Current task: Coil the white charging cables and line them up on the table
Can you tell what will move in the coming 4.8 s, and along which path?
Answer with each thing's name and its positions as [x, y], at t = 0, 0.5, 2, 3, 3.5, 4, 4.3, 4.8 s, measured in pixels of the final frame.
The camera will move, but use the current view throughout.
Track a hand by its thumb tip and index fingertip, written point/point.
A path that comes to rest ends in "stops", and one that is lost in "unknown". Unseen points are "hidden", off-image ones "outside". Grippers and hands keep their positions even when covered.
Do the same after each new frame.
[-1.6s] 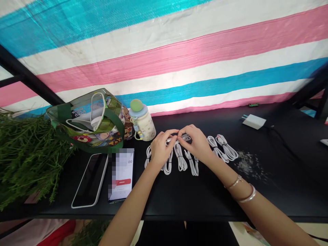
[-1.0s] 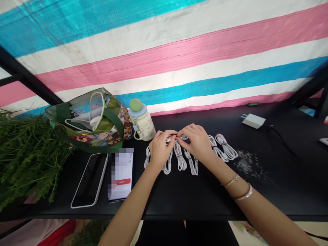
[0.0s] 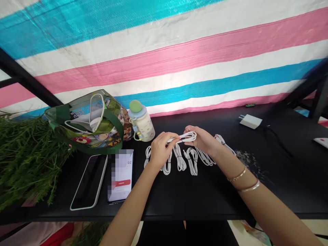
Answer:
white charging cable: [183, 137] [170, 131] [179, 134] [177, 135] [177, 137] [178, 135] stops
left hand: [177, 136]/[180, 140] [162, 129]/[167, 130] [171, 134]/[174, 131] [171, 133]/[172, 134] [174, 134]/[175, 134] [174, 135]/[176, 135] [176, 135]/[175, 136] [163, 130]/[165, 134]
right hand: [185, 129]/[186, 132] [189, 125]/[191, 128] [174, 136]/[176, 137] [178, 131]/[176, 137] [178, 131]/[178, 141] [175, 135]/[178, 139] [174, 136]/[178, 138] [185, 124]/[187, 129]

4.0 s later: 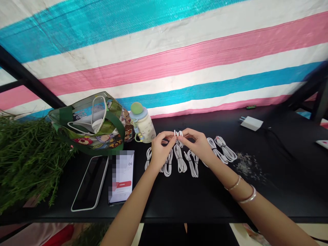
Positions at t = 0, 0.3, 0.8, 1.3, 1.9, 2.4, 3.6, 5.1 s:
left hand: [175, 137]/[176, 137] [176, 137]/[176, 138] [164, 132]/[166, 136] [167, 130]/[168, 132] [172, 134]/[171, 138] [168, 130]/[167, 133] [178, 137]/[180, 139] [177, 137]/[179, 136]
right hand: [175, 137]/[179, 140] [175, 137]/[178, 140] [185, 126]/[187, 130] [188, 125]/[186, 128] [185, 127]/[181, 129] [188, 125]/[184, 128] [178, 134]/[179, 139] [177, 136]/[180, 140]

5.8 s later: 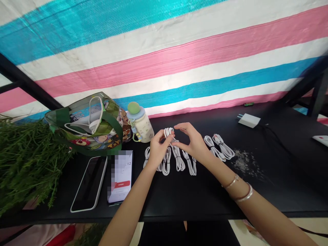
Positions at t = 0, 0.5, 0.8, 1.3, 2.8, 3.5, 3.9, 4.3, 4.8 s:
white charging cable: [170, 134] [174, 136] [176, 136] [175, 138] [178, 138] [177, 138] [175, 139] [175, 141] [174, 137]
left hand: [174, 134]/[173, 135] [181, 137]/[176, 138] [177, 135]/[176, 138] [170, 136]/[170, 138] [171, 129]/[172, 142] [169, 128]/[167, 141] [169, 133]/[170, 138] [166, 134]/[171, 136] [161, 130]/[166, 134]
right hand: [170, 141]/[171, 131] [169, 148]/[167, 132] [174, 143]/[171, 133] [178, 144]/[171, 136] [180, 143]/[172, 139] [180, 140]/[173, 136] [179, 143]/[172, 138] [177, 146]/[171, 140] [171, 142]/[171, 133]

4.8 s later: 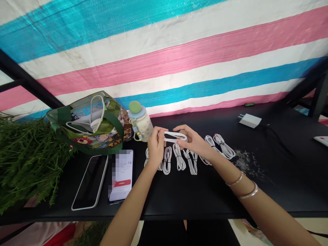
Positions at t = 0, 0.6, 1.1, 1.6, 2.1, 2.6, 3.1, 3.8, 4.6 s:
right hand: [173, 141]/[172, 132] [179, 130]/[174, 131] [180, 129]/[171, 134] [179, 129]/[178, 130] [178, 129]/[177, 130] [177, 133]/[174, 132] [178, 132]/[174, 131] [191, 125]/[184, 124] [180, 131]/[179, 134]

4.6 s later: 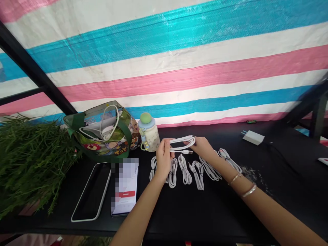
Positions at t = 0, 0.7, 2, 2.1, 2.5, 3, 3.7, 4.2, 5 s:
white charging cable: [181, 143] [187, 146] [183, 143] [184, 144] [182, 143] [183, 144] [182, 143] [183, 144] [186, 145]
left hand: [169, 137]/[176, 142] [175, 139]/[181, 145] [170, 137]/[176, 142] [172, 138]/[177, 143] [171, 137]/[176, 144] [171, 137]/[175, 144] [170, 138]/[175, 142] [172, 137]/[176, 143] [174, 138]/[179, 144]
right hand: [186, 143]/[185, 146] [180, 146]/[187, 149] [176, 153]/[178, 150] [175, 154]/[177, 150] [175, 156]/[177, 153] [178, 154]/[176, 149] [180, 153]/[178, 150] [184, 151]/[184, 144] [183, 148]/[187, 144]

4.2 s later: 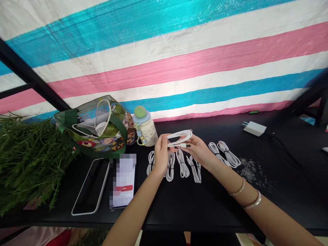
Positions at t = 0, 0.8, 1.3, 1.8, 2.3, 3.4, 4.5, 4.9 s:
white charging cable: [179, 138] [182, 139] [187, 143] [188, 144] [187, 145] [180, 141] [184, 143] [184, 142]
left hand: [167, 131]/[172, 137] [170, 132]/[175, 138] [174, 135]/[180, 141] [176, 136]/[182, 142] [175, 134]/[181, 139] [166, 133]/[173, 137] [171, 133]/[175, 139] [173, 133]/[177, 139]
right hand: [180, 145]/[181, 138] [179, 142]/[183, 137] [179, 140]/[182, 140] [181, 142]/[185, 139] [180, 141]/[181, 139] [177, 144]/[170, 137] [172, 150]/[173, 149] [174, 150]/[175, 145]

